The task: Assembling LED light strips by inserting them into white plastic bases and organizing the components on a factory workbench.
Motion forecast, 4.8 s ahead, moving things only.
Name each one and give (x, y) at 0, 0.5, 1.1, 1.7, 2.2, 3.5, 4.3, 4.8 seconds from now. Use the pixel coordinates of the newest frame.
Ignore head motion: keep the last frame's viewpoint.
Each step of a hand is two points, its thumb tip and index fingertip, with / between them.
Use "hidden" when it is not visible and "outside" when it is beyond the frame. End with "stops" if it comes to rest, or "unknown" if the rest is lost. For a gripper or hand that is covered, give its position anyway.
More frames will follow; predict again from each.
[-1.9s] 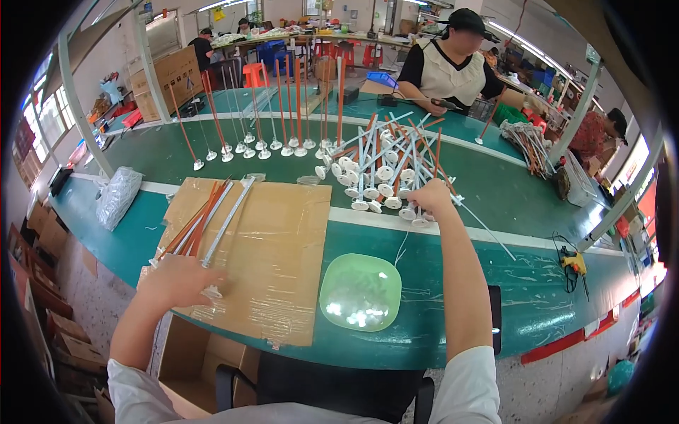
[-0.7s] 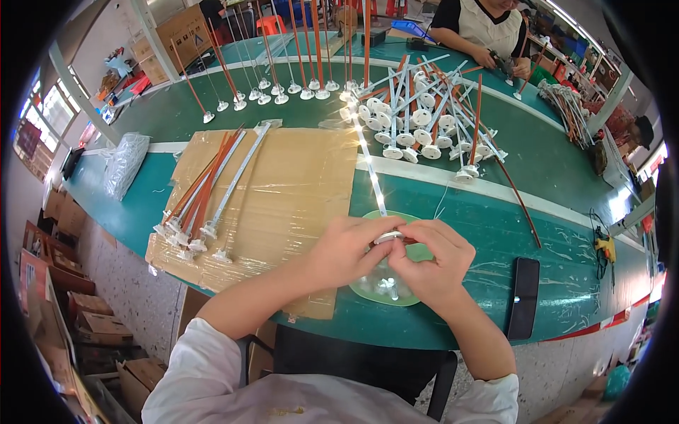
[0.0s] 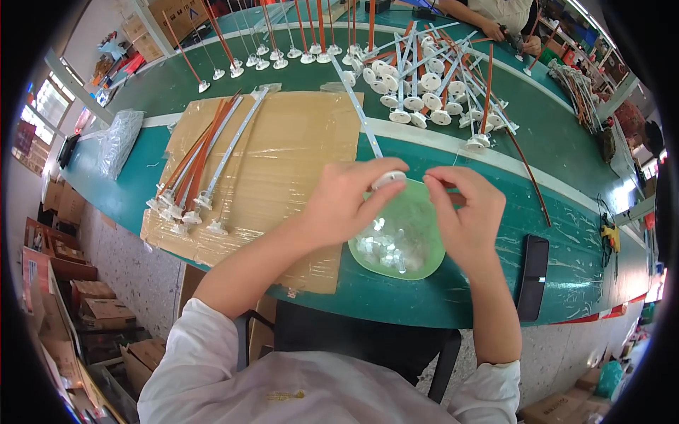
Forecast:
white LED strip with round base: (364, 125) (373, 137) (357, 126) (368, 115) (355, 119) (335, 144) (339, 136) (362, 121)
left hand: (399, 186)/(405, 168) (407, 198)/(410, 181) (393, 185)/(404, 138) (402, 199)/(407, 157) (397, 193)/(389, 133) (400, 194)/(411, 155) (394, 180)/(410, 146) (380, 217)/(402, 193)
right hand: (430, 187)/(431, 179) (415, 239)/(412, 231) (425, 196)/(420, 193) (408, 224)/(408, 215) (416, 198)/(413, 194) (417, 196)/(418, 192) (437, 176)/(442, 163) (472, 250)/(466, 248)

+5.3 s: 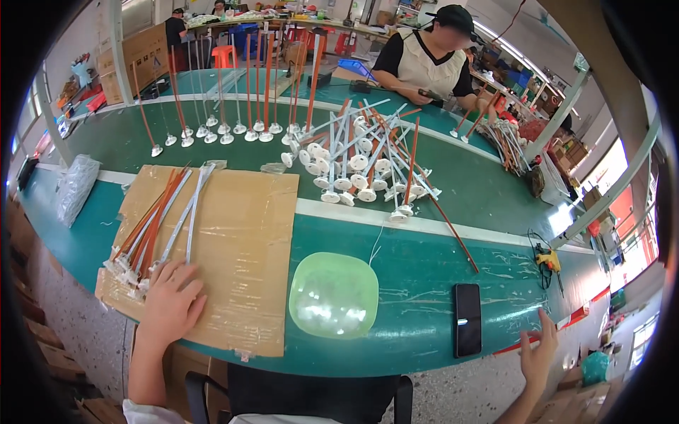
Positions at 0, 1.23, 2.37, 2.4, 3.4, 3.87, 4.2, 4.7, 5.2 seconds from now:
white LED strip with round base: (192, 220) (186, 237) stops
white LED strip with round base: hidden (320, 206) (284, 218) (285, 218) (290, 216) (295, 219) (293, 216) (275, 230) (269, 230)
left hand: (204, 299)/(199, 283) (345, 291)/(355, 266) (326, 259)/(326, 247) (327, 260)/(327, 249) (333, 271)/(341, 240) (330, 271)/(335, 245) (331, 271)/(336, 231) (332, 278)/(347, 238) (330, 279)/(345, 243)
right hand: (532, 335)/(539, 319) (368, 246)/(368, 240) (336, 284)/(336, 277) (336, 288)/(334, 280) (357, 269)/(350, 265) (346, 272)/(342, 266) (352, 274)/(350, 268) (352, 274)/(353, 270) (342, 277)/(345, 274)

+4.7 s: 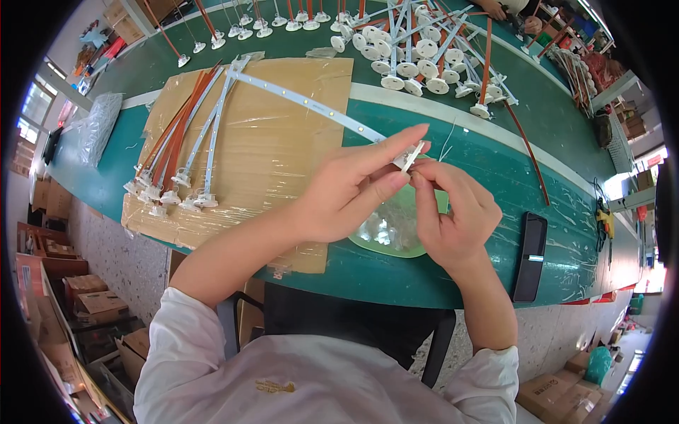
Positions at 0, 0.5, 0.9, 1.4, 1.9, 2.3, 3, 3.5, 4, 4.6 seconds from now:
white LED strip with round base: (321, 109) (314, 108) (331, 116) (329, 91) (329, 75) (330, 80) (349, 81) (346, 89) (364, 81) (316, 97)
left hand: (396, 175)/(419, 124) (394, 176)/(416, 130) (392, 176)/(412, 132) (391, 165)/(403, 124) (383, 143)/(394, 111) (387, 142)/(397, 117) (388, 143)/(396, 117) (402, 160)/(406, 123) (410, 162)/(415, 134) (332, 167)/(336, 157)
right hand: (421, 173)/(424, 167) (409, 176)/(415, 170) (412, 174)/(416, 171) (430, 177)/(424, 167) (414, 192)/(410, 184) (409, 188)/(409, 182) (418, 191)/(415, 183) (537, 358)/(542, 352) (525, 310)/(533, 309) (443, 350)/(447, 346)

